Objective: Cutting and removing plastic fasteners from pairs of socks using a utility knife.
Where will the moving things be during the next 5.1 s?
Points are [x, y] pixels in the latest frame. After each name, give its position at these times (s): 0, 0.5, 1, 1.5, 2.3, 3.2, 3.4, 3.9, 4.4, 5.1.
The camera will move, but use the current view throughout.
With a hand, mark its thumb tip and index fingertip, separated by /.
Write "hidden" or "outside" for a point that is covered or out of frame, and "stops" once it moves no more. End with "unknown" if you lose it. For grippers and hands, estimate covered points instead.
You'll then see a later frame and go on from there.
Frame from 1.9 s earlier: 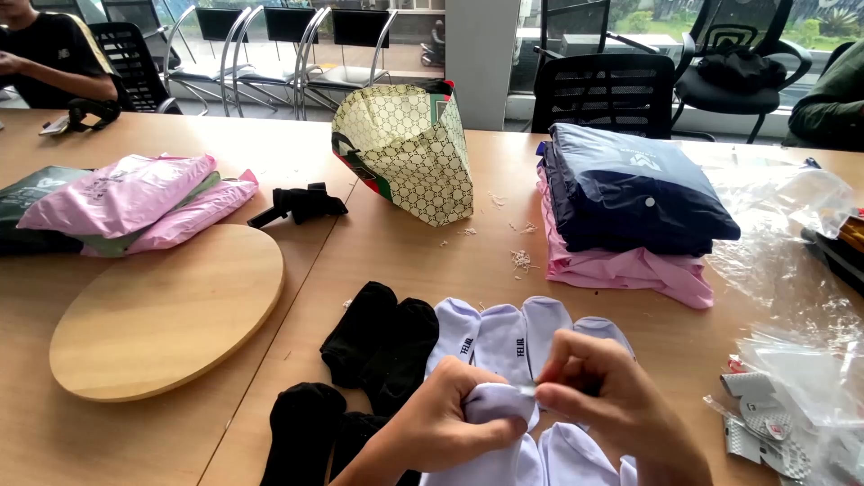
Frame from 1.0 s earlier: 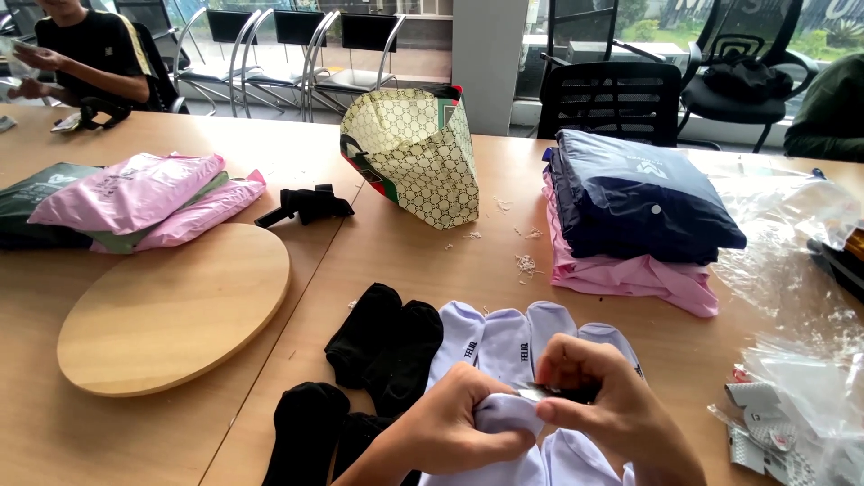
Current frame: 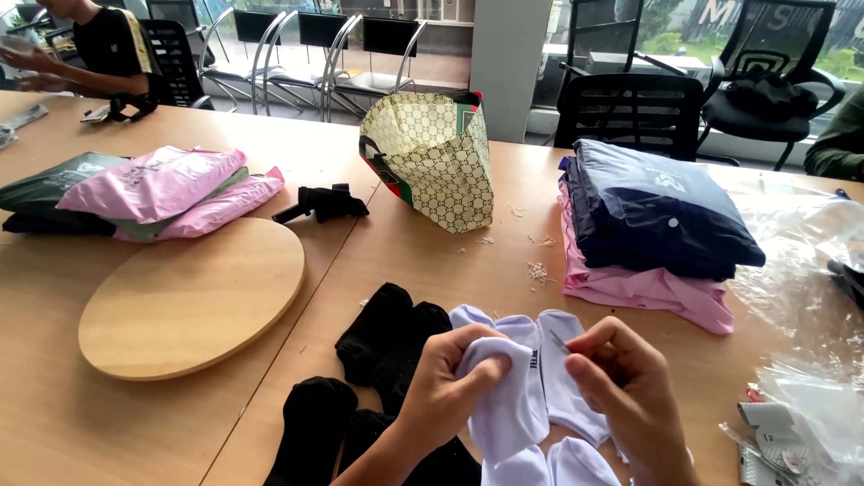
white sock: [508, 402] [499, 417] [494, 417] [502, 414] [526, 414] [514, 406] [513, 404] [522, 409] stops
small black thread snips: [578, 356] [560, 367] [571, 374] [575, 352] [570, 359] [538, 372] [537, 370] [555, 368] [542, 371] [548, 361]
left hand: [502, 360]/[517, 363] [520, 367]/[518, 368] [525, 372]/[516, 379] [516, 358]/[513, 368] [522, 362]/[522, 356] [516, 362]/[503, 353] [515, 363]/[503, 352] [521, 367]/[508, 356] stops
right hand: [567, 360]/[573, 359] [538, 373]/[548, 377] [545, 382]/[560, 378] [568, 355]/[573, 355] [560, 362]/[552, 354] [535, 376]/[535, 374] [537, 372]/[538, 373] [543, 366]/[549, 371] [535, 370]/[538, 374] [545, 363]/[545, 364]

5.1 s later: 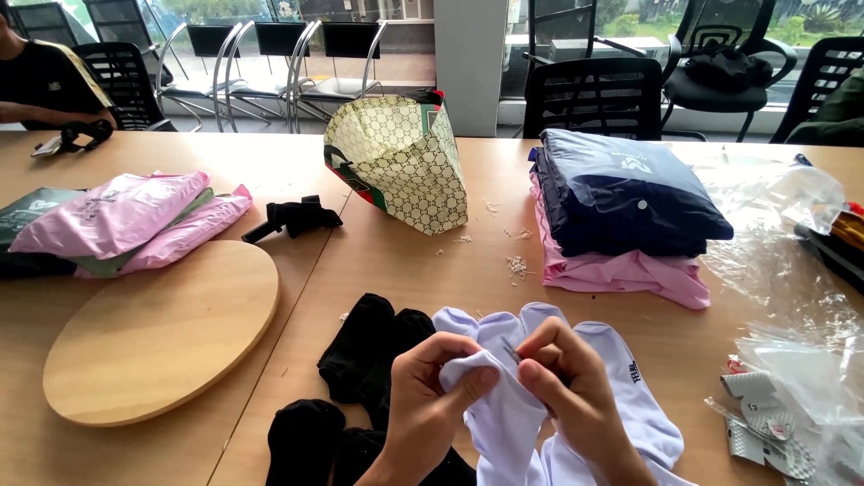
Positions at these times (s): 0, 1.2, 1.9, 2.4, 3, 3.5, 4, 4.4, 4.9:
white sock: [505, 418] [506, 416] [499, 411] [493, 411] [497, 386] [492, 407] [494, 419] [497, 424] [504, 395]
small black thread snips: [527, 362] [524, 361] [527, 365] [515, 374] [552, 366] [529, 363] [527, 372] [518, 377] [544, 362]
left hand: [499, 370]/[488, 362] [497, 370]/[489, 361] [492, 364]/[481, 358] [486, 360]/[475, 356] [465, 343]/[459, 337] [509, 379]/[467, 343] [518, 396]/[471, 340] [517, 397]/[471, 340] [484, 353]/[459, 330]
right hand: [523, 364]/[524, 364] [524, 362]/[528, 369] [520, 365]/[528, 368] [514, 370]/[520, 374] [507, 372]/[524, 343] [532, 363]/[523, 366] [526, 362]/[526, 376] [519, 367]/[520, 377] [508, 364]/[517, 366]

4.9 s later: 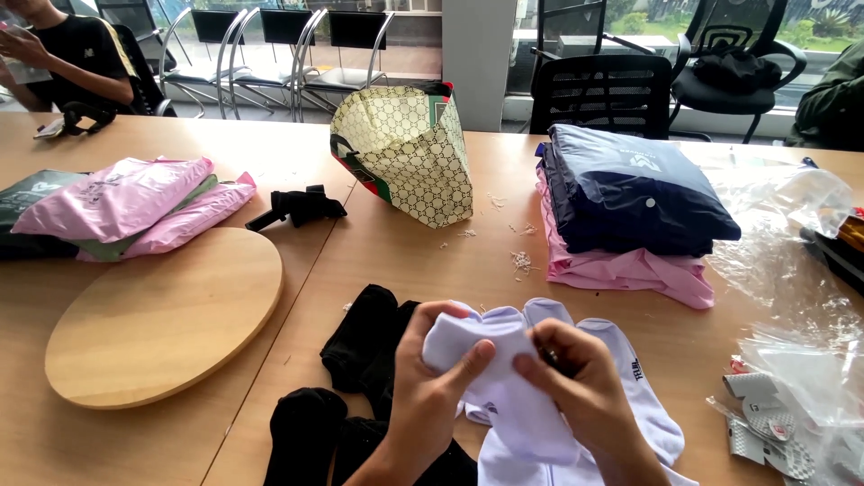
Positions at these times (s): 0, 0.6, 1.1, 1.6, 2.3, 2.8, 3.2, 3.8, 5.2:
white sock: [510, 389] [497, 377] [518, 380] [516, 408] [485, 417] [489, 426] [490, 425] [489, 426] [490, 436]
small black thread snips: [551, 356] [564, 368] [570, 344] [572, 349] [563, 373] [569, 377] [558, 381] [555, 367] [551, 389]
left hand: [492, 346]/[467, 322] [463, 334]/[499, 325] [507, 383]/[497, 312] [519, 385]/[487, 353] [506, 365]/[499, 371] [516, 379]/[506, 380] [518, 379]/[507, 380] [518, 379]/[508, 380] [535, 411]/[521, 408]
right hand: [515, 357]/[524, 360] [538, 378]/[556, 354] [543, 349]/[549, 335] [540, 361]/[547, 359] [561, 381]/[568, 382] [548, 384]/[560, 382] [543, 387]/[564, 391] [559, 376]/[560, 377] [543, 391]/[552, 396]

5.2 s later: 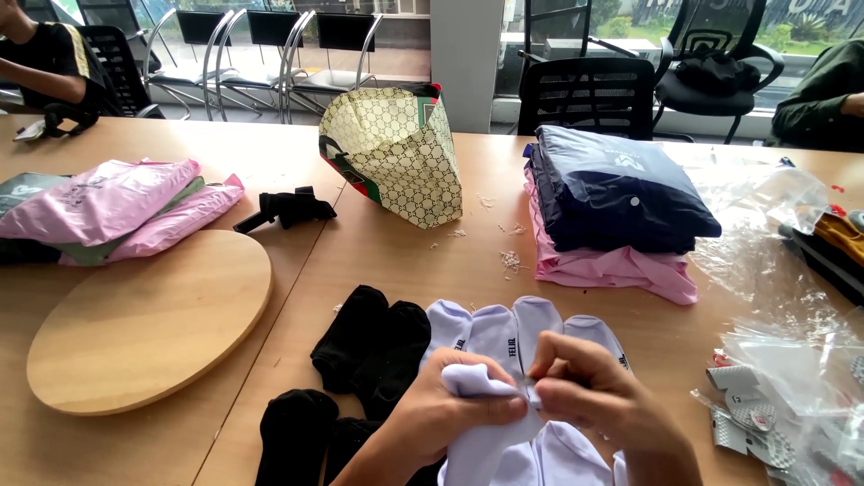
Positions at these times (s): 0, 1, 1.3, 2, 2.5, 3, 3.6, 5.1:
white sock: [483, 432] [497, 410] [500, 380] [504, 403] [503, 400] [502, 414] [495, 433] [484, 457]
small black thread snips: [543, 385] [556, 356] [537, 355] [545, 352] [533, 359] [533, 363] [542, 373] [545, 378]
left hand: [527, 406]/[513, 404] [493, 358]/[505, 339] [487, 343]/[486, 346] [498, 352]/[493, 350] [500, 355]/[501, 355] [506, 367]/[507, 364] [523, 390]/[512, 393] [529, 435]/[520, 431]
right hand: [535, 386]/[544, 392] [525, 367]/[533, 349] [545, 349]/[522, 349] [542, 358]/[538, 351] [529, 365]/[537, 361] [520, 368]/[529, 365] [521, 378]/[533, 377] [535, 389]/[535, 377]

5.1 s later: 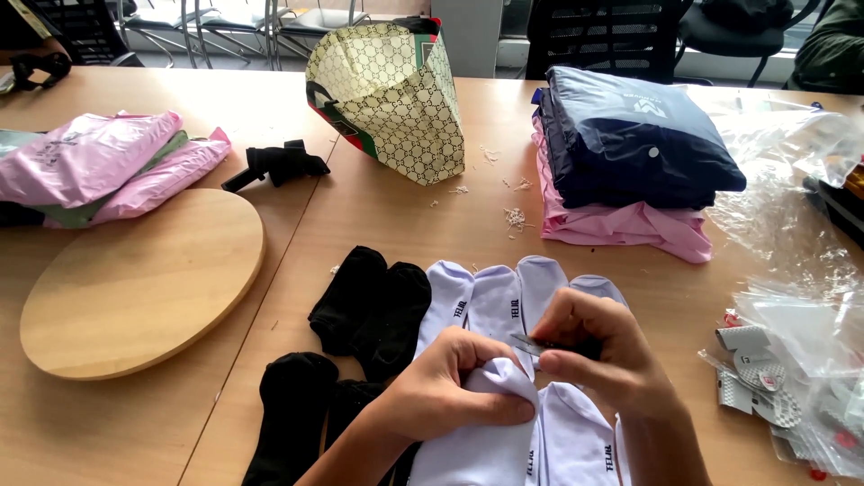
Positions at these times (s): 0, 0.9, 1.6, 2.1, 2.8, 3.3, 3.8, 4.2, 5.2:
white sock: [486, 432] [476, 443] [513, 403] [505, 386] [505, 376] [510, 375] [505, 369] [508, 366] [501, 381]
small black thread snips: [553, 350] [556, 369] [557, 351] [541, 329] [534, 318] [546, 320] [539, 320] [540, 316] [538, 325]
left hand: [535, 410]/[525, 405] [526, 436]/[531, 422] [515, 351]/[505, 359] [501, 330]/[500, 330] [509, 332]/[511, 322] [503, 322]/[505, 313] [500, 319]/[499, 316] [500, 319]/[500, 314] [507, 330]/[492, 310]
right hand: [542, 361]/[543, 347] [541, 388]/[543, 373] [540, 358]/[547, 349] [536, 337]/[545, 332] [535, 327]/[547, 333] [542, 331]/[549, 322] [535, 329]/[546, 326] [536, 325]/[546, 324] [528, 332]/[537, 329]

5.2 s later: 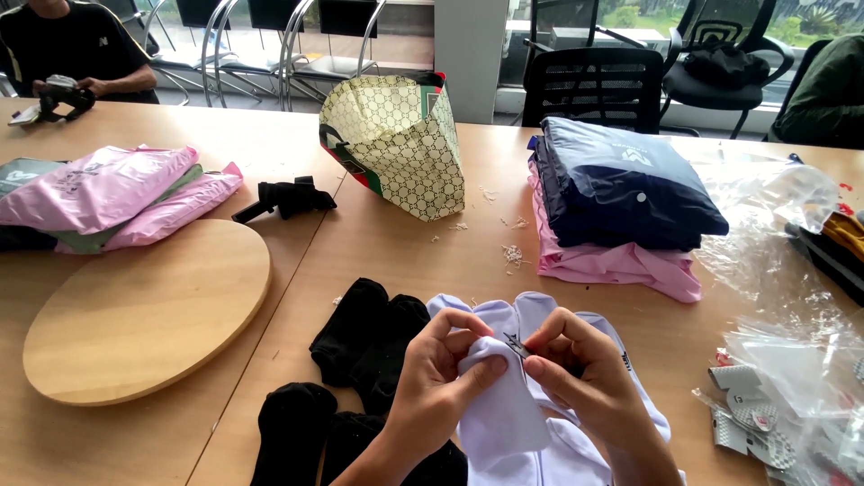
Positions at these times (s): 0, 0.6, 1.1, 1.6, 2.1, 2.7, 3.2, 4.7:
small black thread snips: [535, 355] [539, 350] [537, 354] [531, 358] [535, 359] [542, 348] [539, 351] [556, 347]
left hand: [505, 359]/[490, 339] [507, 364]/[499, 324] [500, 356]/[492, 358] [501, 357]/[499, 358] [501, 359]/[500, 356] [501, 357]/[498, 354] [502, 360]/[501, 355] [504, 365]/[505, 367]
right hand: [525, 362]/[533, 359] [534, 352]/[541, 353] [532, 360]/[537, 357] [528, 360]/[530, 360] [530, 362]/[536, 367] [535, 351]/[541, 354] [529, 356]/[535, 354] [523, 364]/[539, 336]

